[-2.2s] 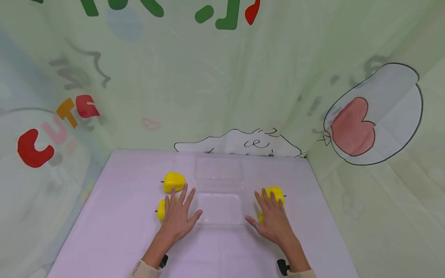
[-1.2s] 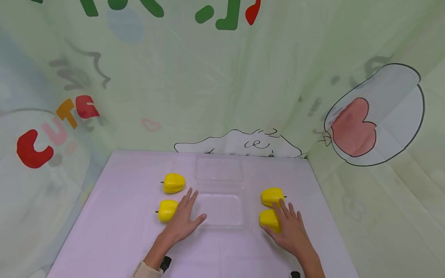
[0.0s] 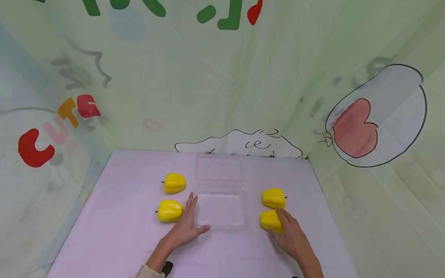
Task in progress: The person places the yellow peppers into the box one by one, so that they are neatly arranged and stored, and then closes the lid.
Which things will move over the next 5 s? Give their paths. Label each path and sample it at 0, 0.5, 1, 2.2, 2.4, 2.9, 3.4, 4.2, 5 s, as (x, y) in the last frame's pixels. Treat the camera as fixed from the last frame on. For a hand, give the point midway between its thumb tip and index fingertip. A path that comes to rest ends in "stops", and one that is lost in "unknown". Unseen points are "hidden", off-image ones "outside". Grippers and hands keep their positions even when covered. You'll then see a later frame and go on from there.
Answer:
yellow bell pepper: (271, 220) (271, 220) (271, 220) (270, 218) (269, 216) (265, 210) (256, 208) (238, 209) (233, 212)
right hand: (283, 219) (283, 219) (283, 219) (284, 216) (283, 214) (277, 209) (268, 208) (250, 209) (245, 212)

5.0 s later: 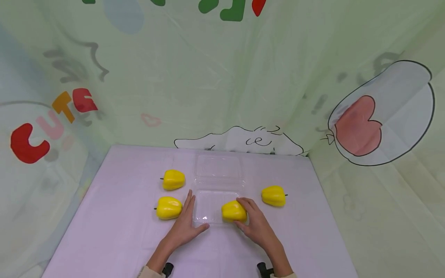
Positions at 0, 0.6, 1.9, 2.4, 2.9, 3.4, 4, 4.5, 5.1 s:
right hand: (246, 210) (243, 211) (242, 210) (242, 208) (242, 208) (243, 207) (254, 201) (283, 192) (288, 192)

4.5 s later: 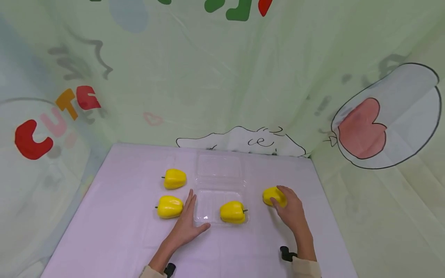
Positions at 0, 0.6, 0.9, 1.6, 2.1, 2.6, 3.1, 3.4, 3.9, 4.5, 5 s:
yellow bell pepper: (275, 197) (275, 197) (275, 197) (275, 196) (274, 196) (271, 194) (263, 191) (255, 190) (244, 189) (237, 189) (235, 190)
right hand: (284, 193) (290, 194) (288, 194) (288, 193) (288, 193) (285, 190) (275, 188) (268, 188) (257, 187) (249, 187) (246, 189)

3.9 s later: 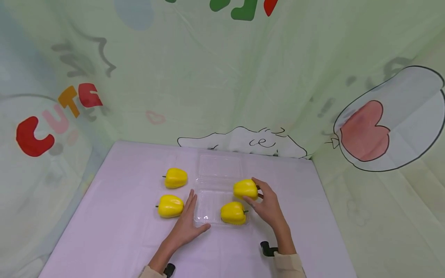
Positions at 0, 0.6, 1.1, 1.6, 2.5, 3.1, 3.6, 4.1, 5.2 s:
yellow bell pepper: (245, 189) (238, 190) (236, 191) (235, 192) stops
right hand: (258, 188) (250, 188) (247, 190) (247, 191) (247, 191) (246, 191) stops

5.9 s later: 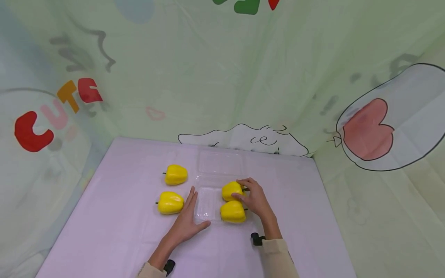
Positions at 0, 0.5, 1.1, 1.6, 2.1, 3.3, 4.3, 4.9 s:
right hand: (244, 187) (244, 188) (244, 188) (246, 186) (253, 198) (250, 212) stops

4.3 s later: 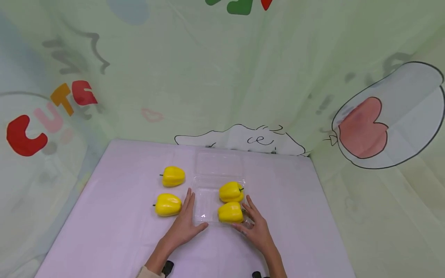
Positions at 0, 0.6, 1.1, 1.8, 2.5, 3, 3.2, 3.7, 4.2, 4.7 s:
yellow bell pepper: (168, 205) (168, 205) (168, 205) (169, 205) (169, 203) (168, 198) (174, 198) (188, 202) (201, 206) (205, 208)
left hand: (211, 207) (188, 202) (168, 201) (175, 201) (173, 200) (173, 196) (179, 197) (193, 200) (207, 204) (211, 205)

